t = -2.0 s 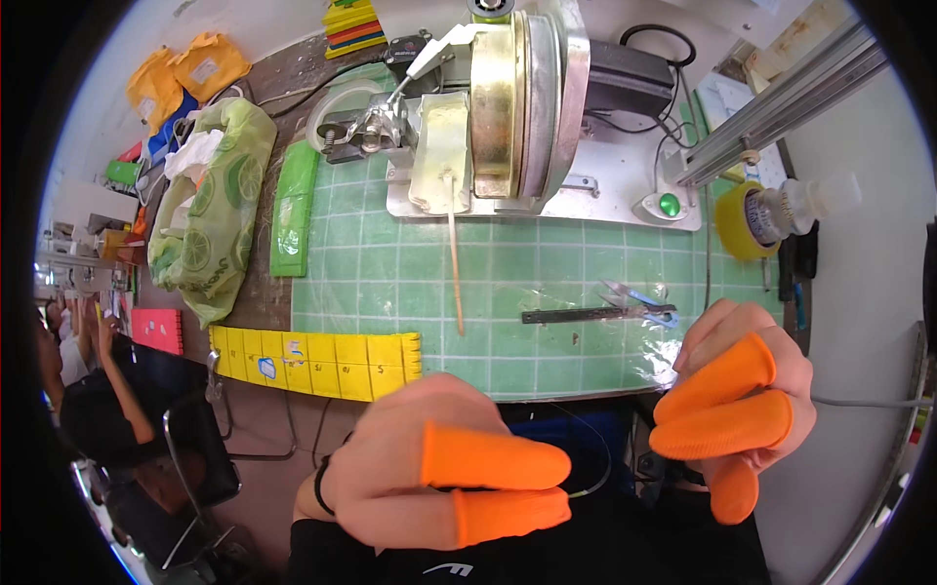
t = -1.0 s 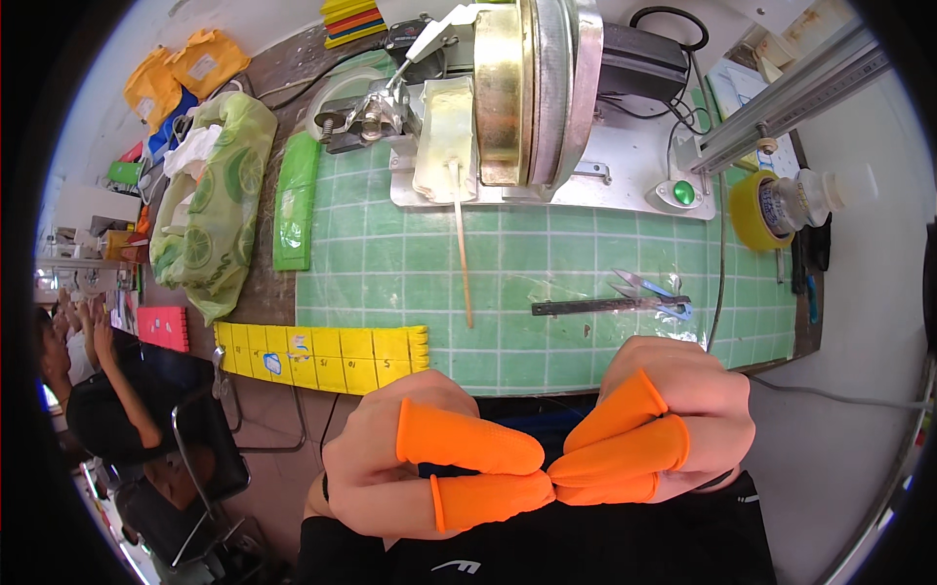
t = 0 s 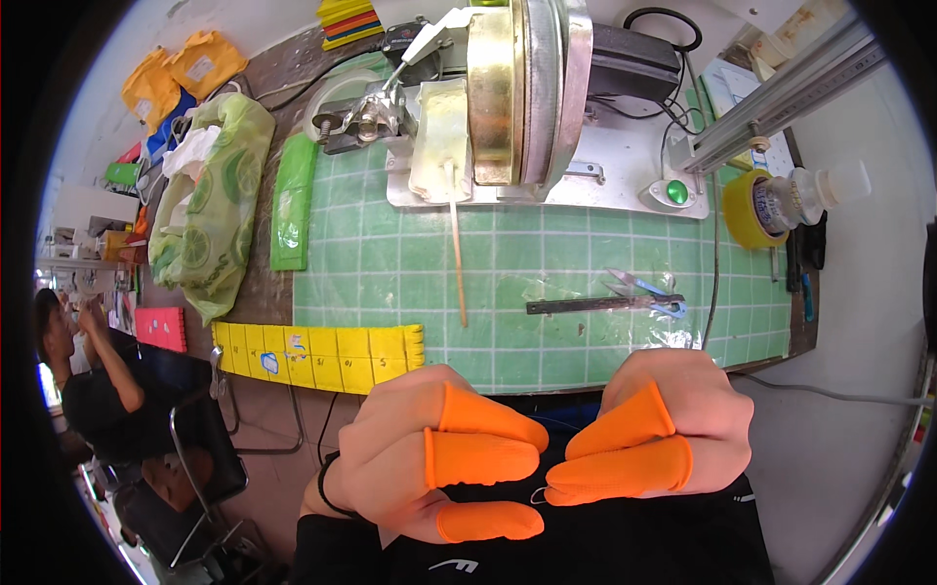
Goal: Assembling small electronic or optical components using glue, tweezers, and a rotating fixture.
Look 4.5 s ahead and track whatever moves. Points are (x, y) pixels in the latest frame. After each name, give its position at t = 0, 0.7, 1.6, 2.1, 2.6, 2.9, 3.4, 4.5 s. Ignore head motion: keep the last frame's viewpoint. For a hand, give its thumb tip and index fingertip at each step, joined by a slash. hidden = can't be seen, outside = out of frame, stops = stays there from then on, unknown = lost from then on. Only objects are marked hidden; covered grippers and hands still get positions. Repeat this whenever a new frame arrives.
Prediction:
bundle of thin clear line: (536, 496) (532, 480) (532, 473) hidden hidden hidden (177, 555) hidden
left hand: (544, 509)/(519, 457) (534, 498)/(514, 463) (535, 476)/(519, 450) (440, 442)/(423, 408) (355, 433)/(340, 414) (336, 439)/(323, 418) (194, 541)/(185, 532) (254, 383)/(237, 372)
right hand: (591, 485)/(568, 473) (571, 471)/(541, 455) (540, 485)/(541, 456) (470, 420)/(457, 412) (381, 424)/(348, 422) (358, 435)/(331, 422) (391, 423)/(325, 374) (418, 417)/(352, 356)

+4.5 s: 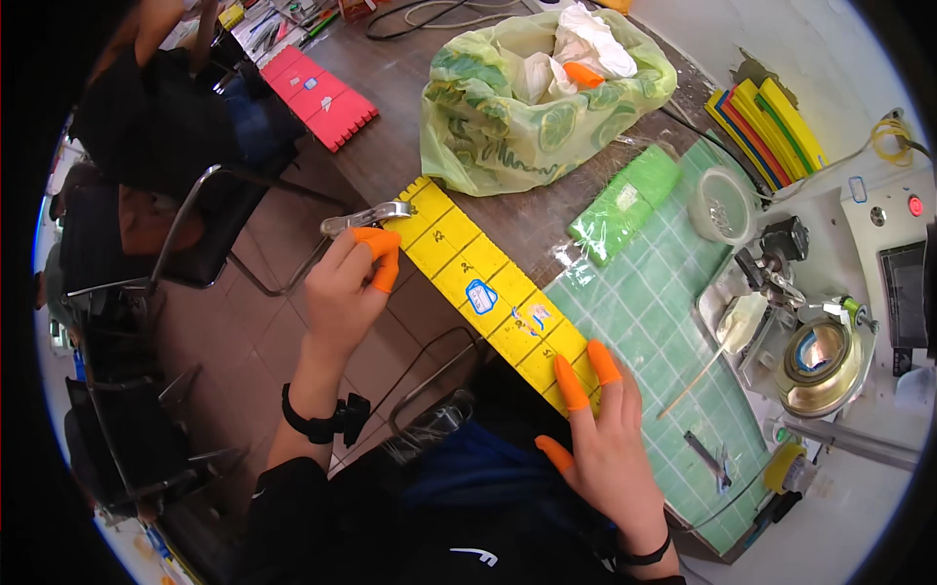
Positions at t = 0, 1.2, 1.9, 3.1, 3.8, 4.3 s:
thin black metal strip: (707, 459) (711, 457) (703, 449) hidden (737, 442) hidden
left hand: (384, 261)/(384, 238) outside outside (643, 442)/(724, 413) (635, 492)/(695, 464) (713, 460)/(752, 432)
right hand: (551, 441)/(566, 363) (695, 475)/(713, 461) (689, 469)/(703, 461) (673, 452)/(699, 404) (658, 464)/(667, 417) (723, 460)/(744, 402)

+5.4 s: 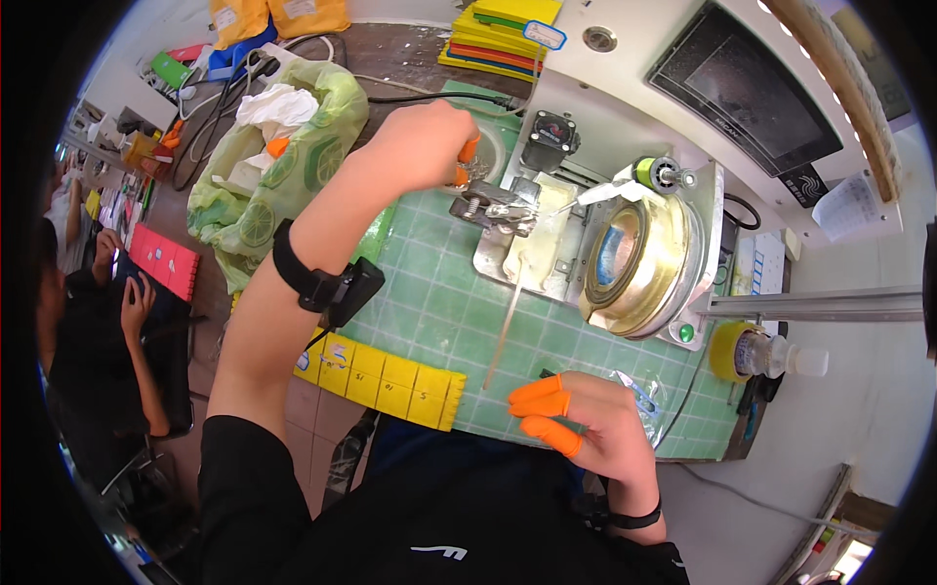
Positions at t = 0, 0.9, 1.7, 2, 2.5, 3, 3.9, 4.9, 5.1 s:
left hand: (449, 169)/(454, 157) (451, 135)/(463, 126) (430, 154)/(434, 134) (486, 409)/(486, 391) (473, 430)/(467, 373) (456, 374)/(456, 358) (496, 214)/(513, 196) (491, 249)/(511, 231) (483, 254)/(510, 234)
right hand: (523, 431)/(524, 413) (522, 424)/(520, 406) (536, 421)/(536, 399) (503, 420)/(507, 384) (486, 431)/(494, 410) (483, 402)/(494, 362) (548, 232)/(547, 218) (534, 226)/(550, 223) (532, 228)/(547, 223)

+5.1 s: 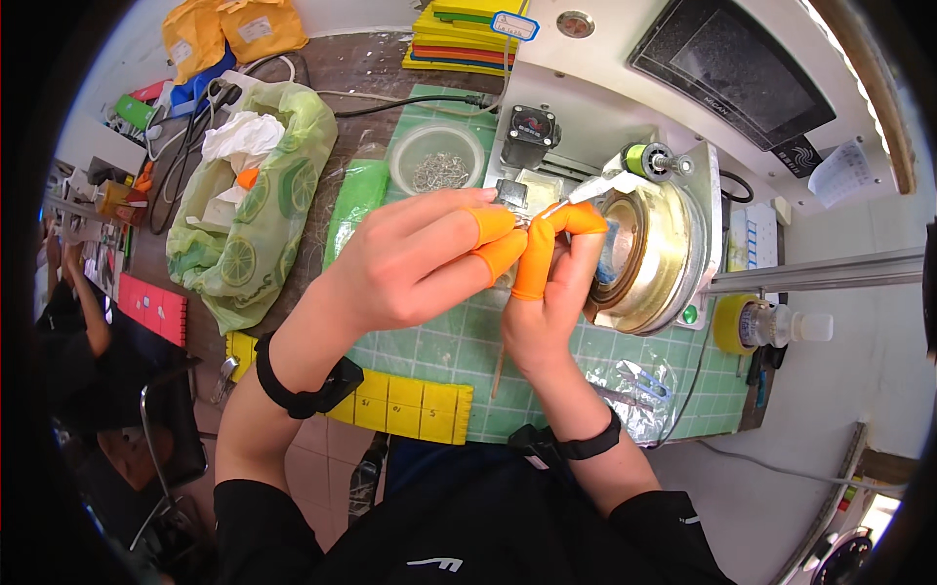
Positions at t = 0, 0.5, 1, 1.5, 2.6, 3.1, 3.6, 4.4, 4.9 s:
left hand: (475, 265)/(500, 241) (480, 257)/(502, 238) (467, 252)/(510, 227) (433, 304)/(461, 234) (524, 421)/(554, 381) (560, 424)/(578, 393) (548, 421)/(564, 394) (646, 486)/(667, 410) (623, 420)/(645, 400)
right hand: (522, 231)/(537, 223) (560, 234)/(540, 214) (580, 262)/(541, 248) (488, 342)/(447, 386) (908, 337)/(912, 339) (917, 307)/(917, 314) (891, 348)/(893, 345) (585, 476)/(600, 458) outside

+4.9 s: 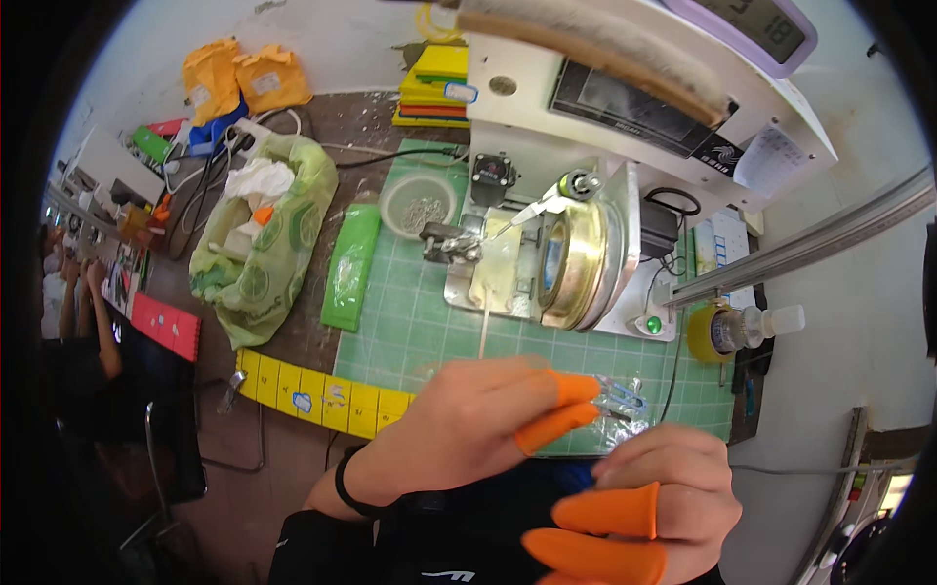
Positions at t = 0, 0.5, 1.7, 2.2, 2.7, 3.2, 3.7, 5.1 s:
left hand: (557, 399)/(571, 378) (359, 310)/(350, 273) (382, 266)/(394, 245) (381, 285)/(391, 268) (449, 259)/(455, 216) (377, 247)/(378, 209) (469, 230)/(489, 196) (395, 264)/(406, 242)
right hand: (547, 557)/(550, 533) (625, 290)/(636, 280) (633, 280)/(646, 270) (639, 287)/(648, 277) (644, 295)/(654, 282) (642, 299)/(652, 284) (637, 298)/(650, 284) (659, 306)/(669, 295)

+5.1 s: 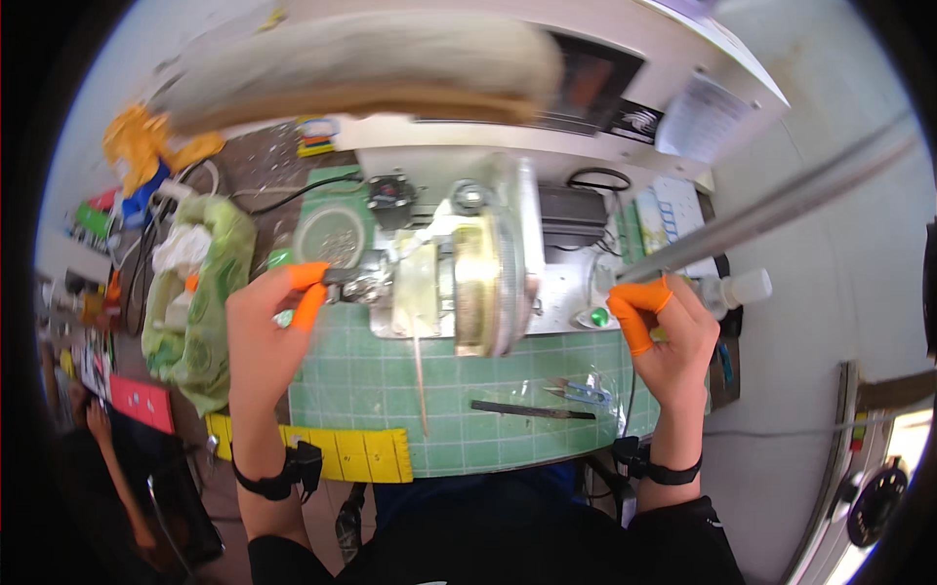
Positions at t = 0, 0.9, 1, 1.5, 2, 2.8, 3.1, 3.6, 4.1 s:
left hand: (322, 300)/(328, 276) (297, 299)/(301, 275) (302, 295)/(308, 269) (318, 272)/(334, 254) (347, 245)/(378, 221) (385, 242)/(418, 220) (383, 260)/(382, 249) (321, 226)/(314, 205) (302, 340)/(294, 322)
right hand: (614, 304)/(622, 292) (638, 311)/(643, 297) (659, 311)/(661, 299) (453, 457)/(460, 428) (383, 342)/(395, 294) (414, 245)/(415, 228) (410, 259)/(408, 244) (409, 297)/(407, 277) (392, 293)/(420, 234)

